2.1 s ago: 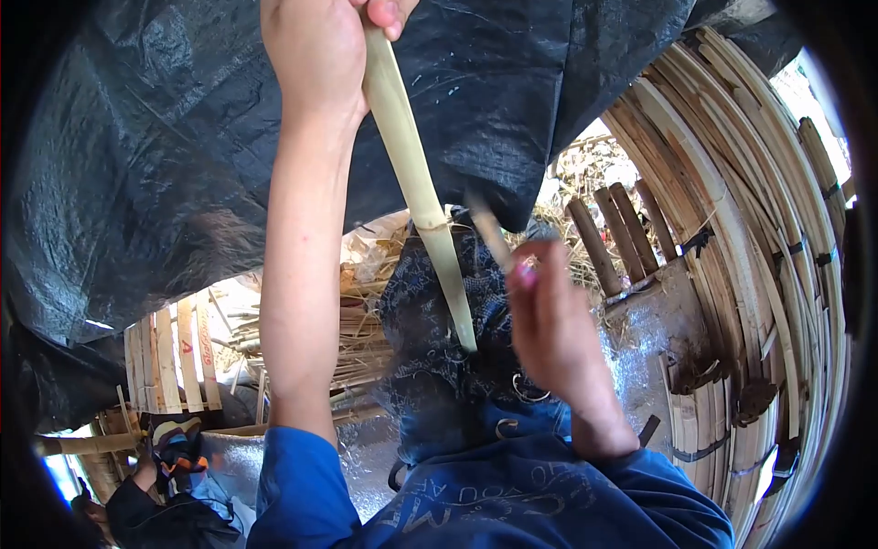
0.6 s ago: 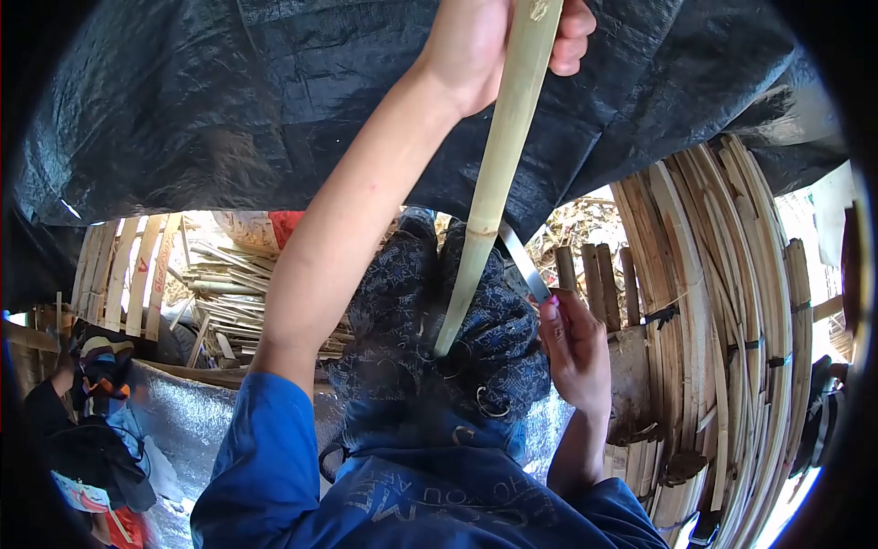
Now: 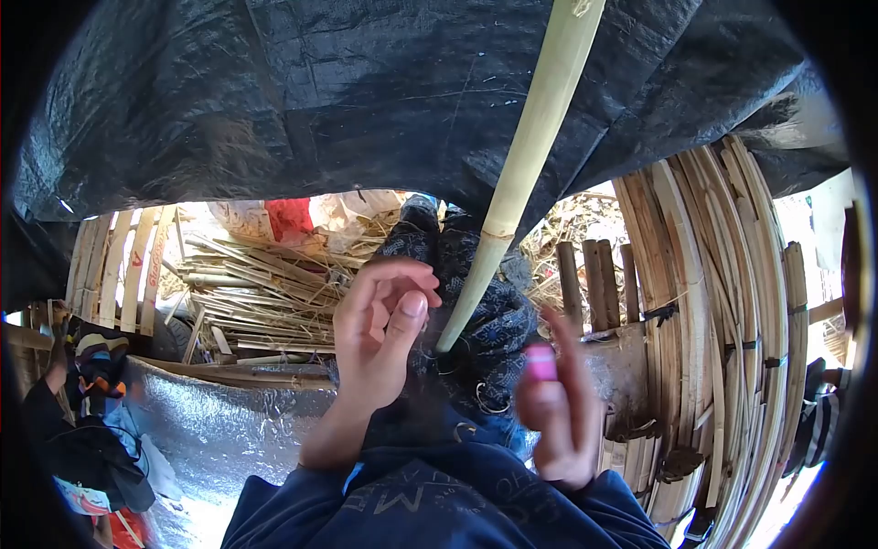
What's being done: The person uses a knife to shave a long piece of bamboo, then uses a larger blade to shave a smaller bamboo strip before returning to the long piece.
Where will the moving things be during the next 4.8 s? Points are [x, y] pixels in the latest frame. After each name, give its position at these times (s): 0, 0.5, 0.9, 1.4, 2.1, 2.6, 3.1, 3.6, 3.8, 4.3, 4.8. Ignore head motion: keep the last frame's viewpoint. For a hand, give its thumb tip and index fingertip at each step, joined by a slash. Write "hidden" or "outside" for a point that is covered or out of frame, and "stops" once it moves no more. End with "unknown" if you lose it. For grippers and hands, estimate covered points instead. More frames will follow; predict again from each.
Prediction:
knife with pink handle: [540, 357] [480, 279] [475, 307] [472, 294] [476, 299] [487, 271] [483, 257] [478, 266] [466, 290] [453, 310] [447, 331]
left hand: [418, 291]/[424, 268] [475, 202]/[451, 254] [473, 252]/[463, 281] [465, 239]/[457, 264] [474, 234]/[464, 269] [488, 194]/[473, 236] [476, 177]/[464, 223] [472, 193]/[465, 235] [462, 235]/[453, 266] [450, 253]/[442, 283] [441, 284]/[437, 305]
right hand: [538, 381]/[550, 305] [479, 311]/[462, 316] [475, 332]/[453, 348] [482, 305]/[469, 333] [473, 329]/[440, 342] [494, 291]/[473, 330] [489, 277]/[468, 317] [486, 287]/[469, 325] [471, 306]/[457, 337] [456, 328]/[441, 364] [447, 342]/[439, 368]

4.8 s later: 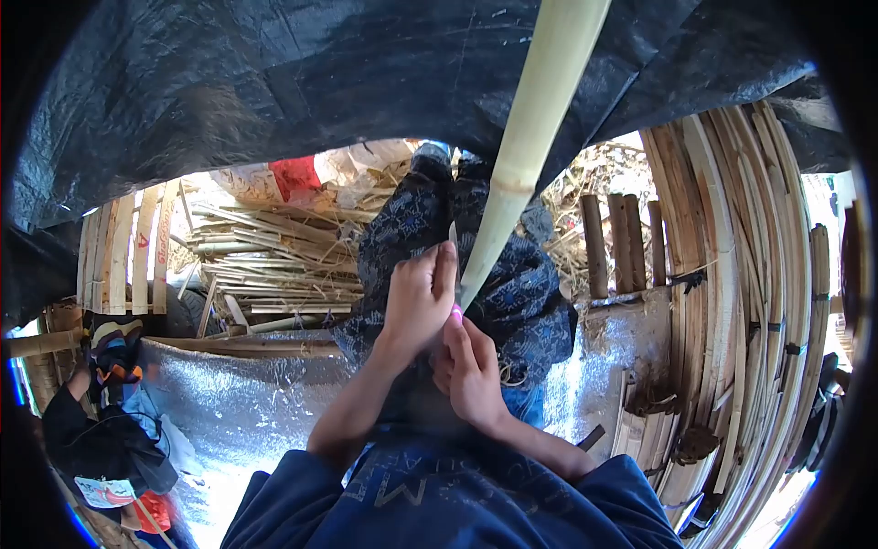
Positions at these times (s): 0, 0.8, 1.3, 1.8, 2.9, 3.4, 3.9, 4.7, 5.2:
long pale bamboo strip: [538, 117] [538, 117] [538, 117] [538, 117] [715, 312] [707, 199] [755, 285] [785, 455] [802, 279]
knife with pink handle: [456, 302] [486, 266] [461, 294] [459, 308] [752, 358] [736, 280] [784, 401] hidden [682, 474]
left hand: [449, 246]/[445, 270] [490, 189]/[481, 216] [466, 237]/[454, 256] [459, 257]/[448, 270] [567, 307]/[561, 296] [535, 336]/[516, 317] unknown
right hand: [455, 314]/[447, 345] [481, 289]/[459, 326] [464, 305]/[445, 333] [453, 315]/[434, 333] [746, 335]/[731, 318] [732, 266]/[711, 263] unknown

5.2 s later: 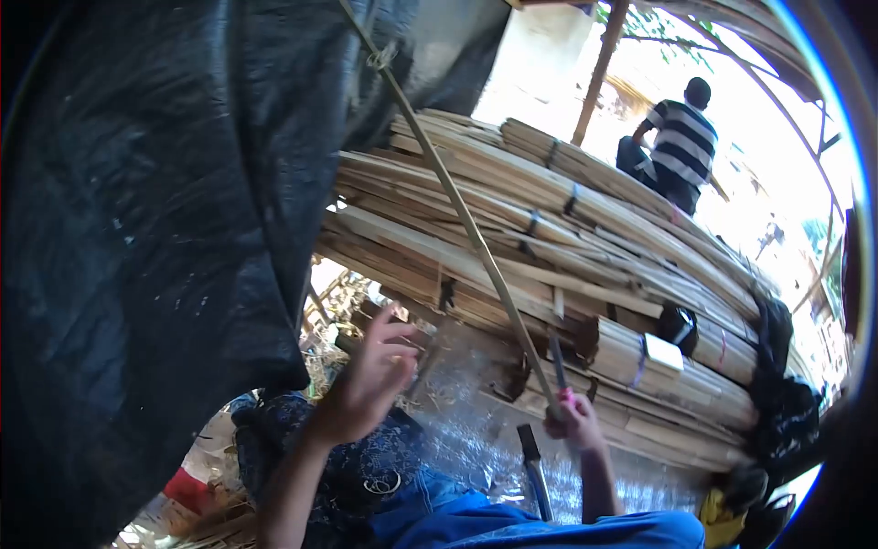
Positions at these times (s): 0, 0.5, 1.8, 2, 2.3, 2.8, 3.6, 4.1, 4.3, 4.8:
long pale bamboo strip: [460, 206] [453, 159] [315, 448] [313, 466] [331, 470] [323, 470] [326, 480] [335, 494] stops
knife with pink handle: [562, 382] [469, 246] [325, 428] [363, 403] [333, 459] [324, 463] [320, 434] [319, 413] [325, 453] [333, 375]
left hand: [411, 359]/[397, 309] [435, 165]/[405, 139] [312, 434]/[320, 428] [307, 438]/[316, 448] [322, 461]/[340, 473] [317, 470]/[335, 483] [323, 481]/[341, 490] [336, 494]/[348, 502] [335, 497]/[349, 508] [327, 494]/[345, 505]
right hand: [558, 397]/[550, 404] [473, 251]/[455, 289] [319, 446]/[314, 457] [365, 413]/[369, 431] [347, 457]/[352, 450] [333, 460]/[348, 453] [325, 451]/[348, 450] [325, 437]/[349, 441] [331, 441]/[358, 444] [328, 399]/[352, 408]

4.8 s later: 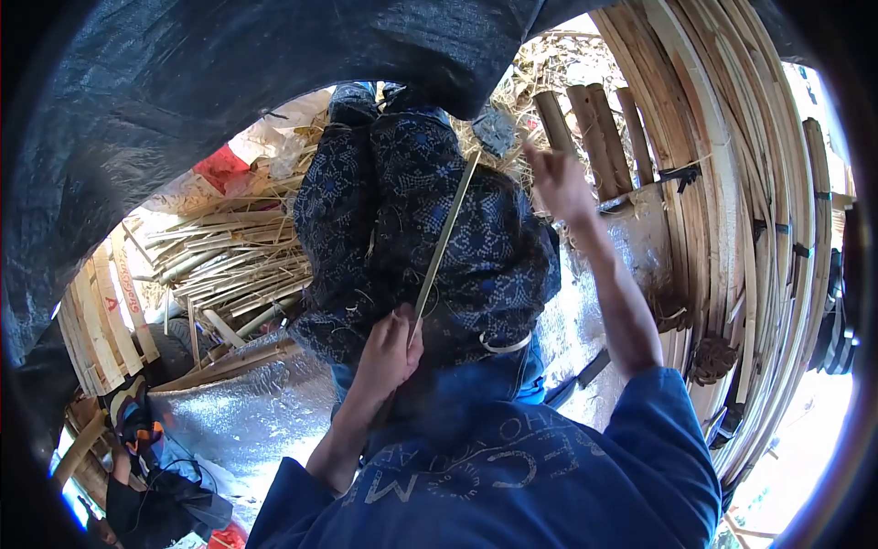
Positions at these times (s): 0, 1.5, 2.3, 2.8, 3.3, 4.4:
long pale bamboo strip: [412, 327] [403, 334] [413, 344] [417, 354] [417, 351] [409, 348]
knife with pink handle: [532, 148] [430, 304] [553, 138] [536, 144] [432, 328] [446, 304]
left hand: [407, 307]/[418, 335] [406, 336]/[419, 331] [415, 339]/[423, 356] [417, 352]/[422, 367] [409, 345]/[422, 373] [397, 332]/[406, 373]
right hand: [505, 175]/[517, 203] [442, 321]/[471, 325] [543, 152]/[542, 174] [524, 160]/[535, 190] [446, 334]/[471, 328] [470, 299]/[483, 300]

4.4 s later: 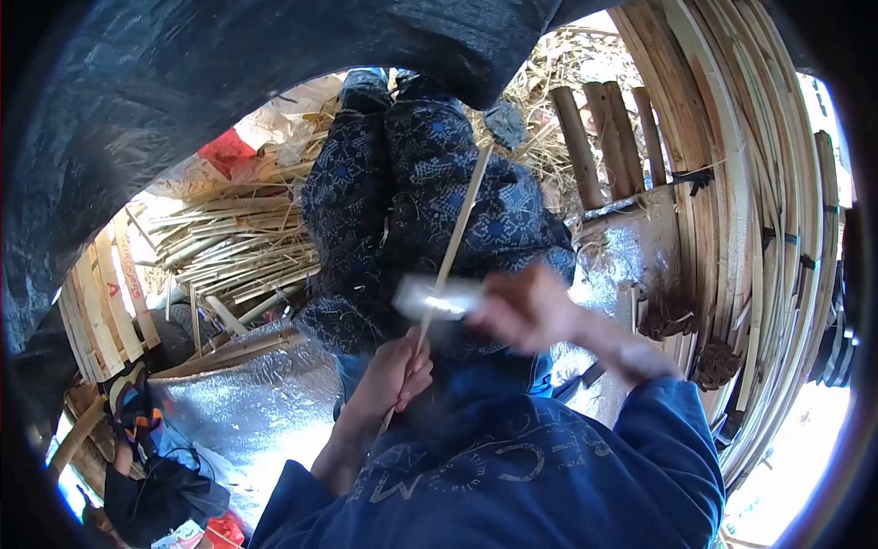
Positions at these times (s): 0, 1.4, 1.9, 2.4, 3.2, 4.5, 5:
long pale bamboo strip: [418, 343] [443, 278] [461, 270] [456, 250] [450, 256] [456, 250] [448, 254]
knife with pink handle: [460, 299] [595, 148] [572, 167] [562, 154] [491, 207] [533, 183] [560, 127]
left hand: [406, 326]/[415, 368] [411, 322]/[414, 333] [428, 306]/[423, 306] [444, 263]/[436, 263] [432, 279]/[427, 274] [399, 316]/[386, 296] [333, 373]/[325, 381]
right hand: [485, 295]/[496, 296] [576, 159]/[574, 163] [578, 185]/[573, 188] [578, 163]/[571, 181] [520, 204]/[532, 222] [546, 190]/[546, 216] [569, 135]/[571, 157]

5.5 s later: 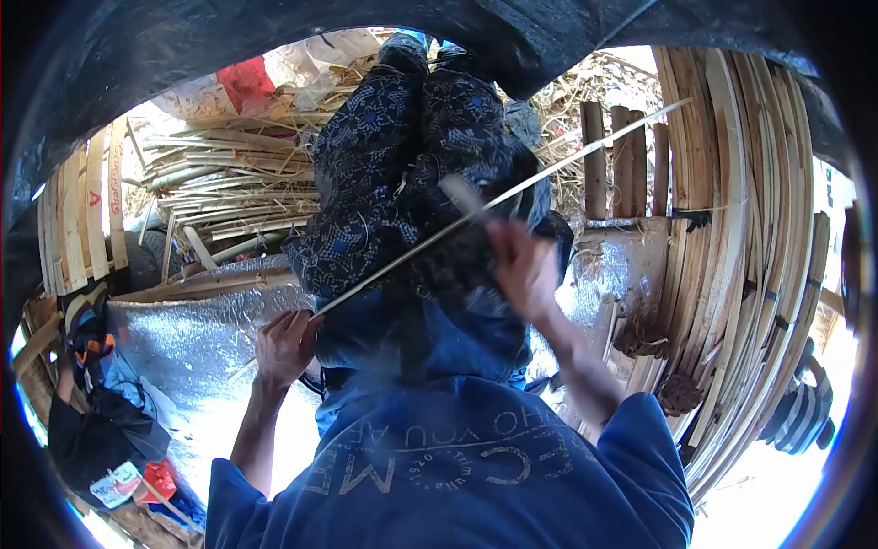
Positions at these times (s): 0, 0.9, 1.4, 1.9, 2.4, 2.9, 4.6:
long pale bamboo strip: [457, 225] [360, 276] [353, 281] [436, 196] [499, 214] [499, 209] [486, 243]
knife with pink handle: [477, 213] [382, 270] [405, 234] [604, 156] [646, 163] [649, 197] [554, 214]
left hand: [318, 316]/[307, 322] [286, 337]/[264, 354] [296, 335]/[278, 349] [284, 306]/[280, 328] [303, 282]/[291, 299] [303, 268]/[295, 288] [336, 295]/[333, 286]
right hand: [520, 209]/[529, 227] [422, 265]/[422, 277] [393, 281]/[402, 297] [616, 161]/[604, 181] [654, 175]/[634, 196] [647, 207]/[620, 220] [545, 248]/[527, 246]

